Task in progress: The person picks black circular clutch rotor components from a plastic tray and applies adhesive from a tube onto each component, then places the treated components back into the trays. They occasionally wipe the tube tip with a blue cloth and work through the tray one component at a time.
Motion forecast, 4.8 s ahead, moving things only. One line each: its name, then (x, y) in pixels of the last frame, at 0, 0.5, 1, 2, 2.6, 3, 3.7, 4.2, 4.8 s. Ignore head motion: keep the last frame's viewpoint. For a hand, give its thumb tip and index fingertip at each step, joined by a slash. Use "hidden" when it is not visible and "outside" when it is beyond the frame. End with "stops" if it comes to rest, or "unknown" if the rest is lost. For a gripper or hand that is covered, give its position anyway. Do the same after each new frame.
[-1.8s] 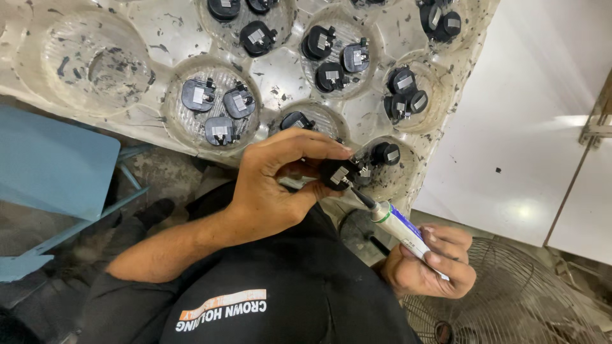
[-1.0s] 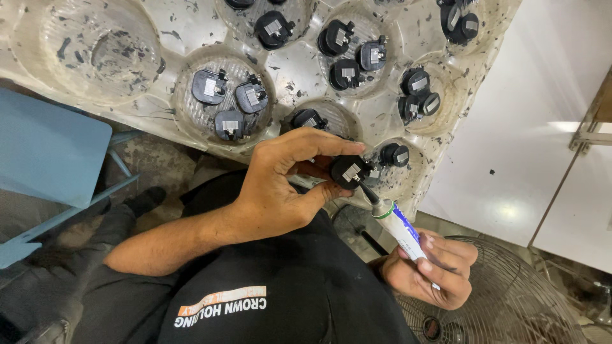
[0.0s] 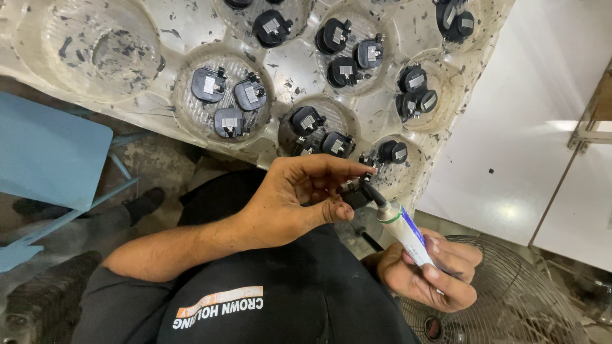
white and blue adhesive tube: (405, 234) (391, 243) (464, 246) (535, 265) (520, 255) (472, 277) (444, 256) (440, 260) (433, 267)
small black coil with metal core: (355, 194) (343, 196) (355, 197) (396, 195) stops
small black coil with metal core: (368, 162) (368, 162) (368, 162) hidden (396, 200) (379, 191) (383, 187) (379, 187) (374, 191)
left hand: (345, 212)/(363, 173) (328, 219)/(349, 183) (372, 215)/(390, 176) (428, 195)/(429, 184) (454, 227)/(468, 189) (425, 225)/(441, 172) (403, 213)/(441, 176) (399, 219)/(428, 179) (382, 222)/(415, 189)
right hand: (413, 239)/(433, 262) (394, 251)/(417, 270) (474, 264)/(500, 282) (546, 280)/(557, 298) (528, 275)/(534, 270) (484, 295)/(502, 307) (438, 273)/(474, 292) (433, 273)/(468, 298) (425, 287)/(459, 306)

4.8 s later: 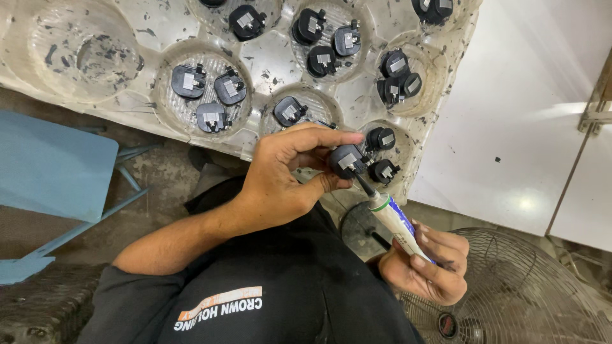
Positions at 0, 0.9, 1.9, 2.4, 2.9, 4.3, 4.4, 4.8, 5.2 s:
white and blue adhesive tube: (396, 223) (404, 232) (474, 247) (492, 253) (489, 255) (407, 243) (408, 242) (394, 228) (392, 226)
small black coil with metal core: (346, 161) (353, 191) (378, 173) (386, 179) hidden (358, 166) stops
small black coil with metal core: (382, 139) (382, 139) (382, 139) (382, 139) hidden (338, 176) (338, 175) (335, 168) (334, 164)
left hand: (336, 177)/(358, 141) (342, 208)/(359, 173) (377, 191)/(398, 156) (384, 196)/(374, 176) (414, 162)/(414, 151) (339, 199)/(348, 166) (339, 198)/(347, 163) (331, 187)/(341, 149) (325, 184)/(337, 144)
right hand: (389, 241)/(420, 256) (405, 245)/(434, 270) (479, 266)/(495, 288) (496, 273)/(512, 292) (495, 276)/(509, 293) (411, 258)/(441, 273) (410, 252)/(440, 271) (385, 241)/(416, 256) (386, 250)/(417, 258)

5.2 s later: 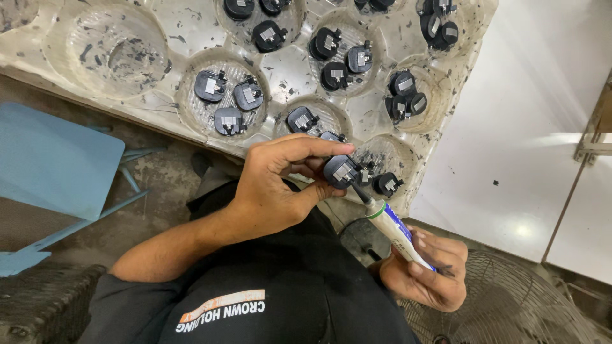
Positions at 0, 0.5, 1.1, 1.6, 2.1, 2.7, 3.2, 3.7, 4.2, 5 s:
white and blue adhesive tube: (394, 231) (398, 240) (406, 246) (399, 249) (478, 275) (463, 258) (299, 212) outside outside outside
small black coil with metal core: (341, 171) (343, 177) (351, 203) (344, 208) (397, 162) (295, 145) (159, 123) hidden hidden hidden
left hand: (335, 186)/(350, 149) (344, 198)/(354, 156) (342, 219)/(357, 184) (332, 219)/(351, 188) (379, 159)/(415, 148) (398, 144)/(397, 145) (90, 103)/(69, 76) outside outside outside
right hand: (388, 254)/(417, 263) (396, 251)/(423, 265) (403, 272)/(434, 279) (405, 260)/(425, 278) (484, 284)/(495, 311) (469, 272)/(485, 296) (290, 236)/(329, 246) outside outside outside

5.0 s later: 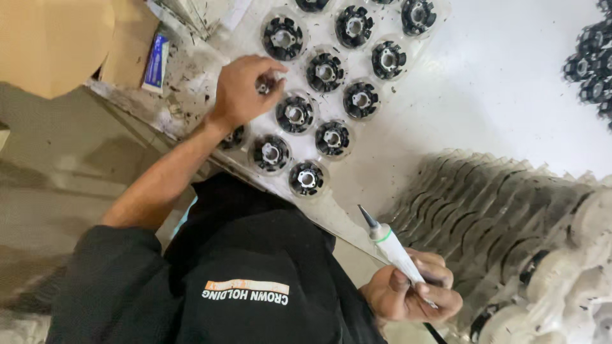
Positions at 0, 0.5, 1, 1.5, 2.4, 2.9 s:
white and blue adhesive tube: (395, 252) (340, 199) (322, 225) (293, 241) (286, 244) (285, 245)
black ring-shaped rotor: hidden hidden hidden (246, 194) (252, 207) (251, 205)
right hand: (401, 271)/(425, 285) (349, 203)/(365, 213) (329, 229)/(341, 227) (293, 246)/(305, 262) (285, 247)/(291, 265) (285, 246)/(291, 267)

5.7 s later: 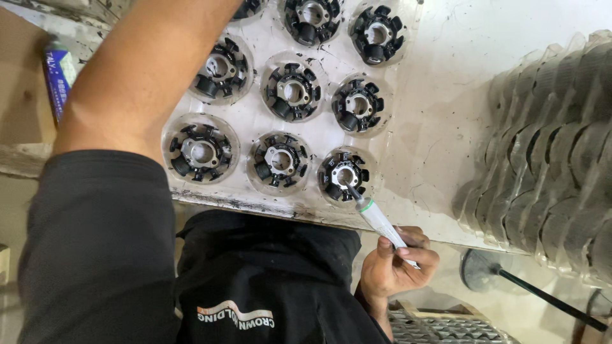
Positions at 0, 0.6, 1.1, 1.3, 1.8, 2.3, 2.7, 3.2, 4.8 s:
white and blue adhesive tube: (381, 224) (383, 221) (373, 243) (364, 248) (363, 249) (366, 248) (367, 251) (375, 248) (432, 221)
black ring-shaped rotor: hidden (311, 119) (313, 191) (306, 201) (308, 201) (308, 193) (305, 188) (308, 187) hidden
black ring-shaped rotor: hidden (311, 119) (313, 191) (306, 201) (308, 201) (308, 193) (305, 188) (308, 187) hidden
left hand: (320, 39)/(302, 19) (293, 129)/(309, 72) (299, 183)/(321, 165) (305, 205)/(327, 182) (309, 203)/(330, 185) (308, 188)/(328, 175) (283, 172)/(313, 159) (276, 167)/(311, 152) unknown
right hand: (385, 235)/(408, 250) (390, 235)/(410, 245) (374, 253)/(398, 270) (370, 252)/(393, 280) (367, 252)/(387, 282) (368, 251)/(387, 281) (364, 266)/(389, 282) (379, 252)/(397, 281) (432, 232)/(439, 250)

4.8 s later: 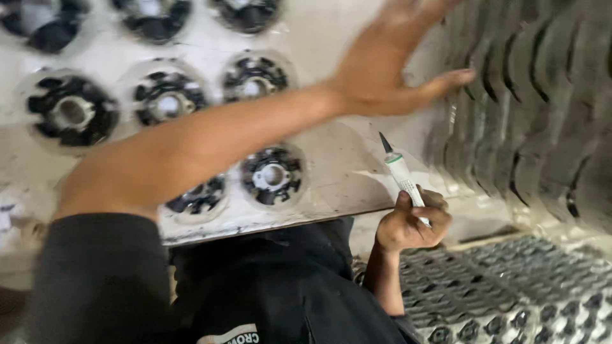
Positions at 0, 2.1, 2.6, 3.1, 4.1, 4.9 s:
white and blue adhesive tube: (404, 179) (402, 175) (426, 199) (454, 169) (448, 149) (406, 158)
stack of clear plastic trays: (535, 105) hidden hidden outside stops
clear plastic tray of rotors: (163, 72) (163, 72) (163, 72) (163, 72) (171, 42) (155, 107)
right hand: (406, 191)/(418, 209) (392, 188)/(407, 202) (413, 188)/(421, 202) (454, 172)/(459, 191) (452, 158)/(461, 176) (412, 170)/(427, 184)

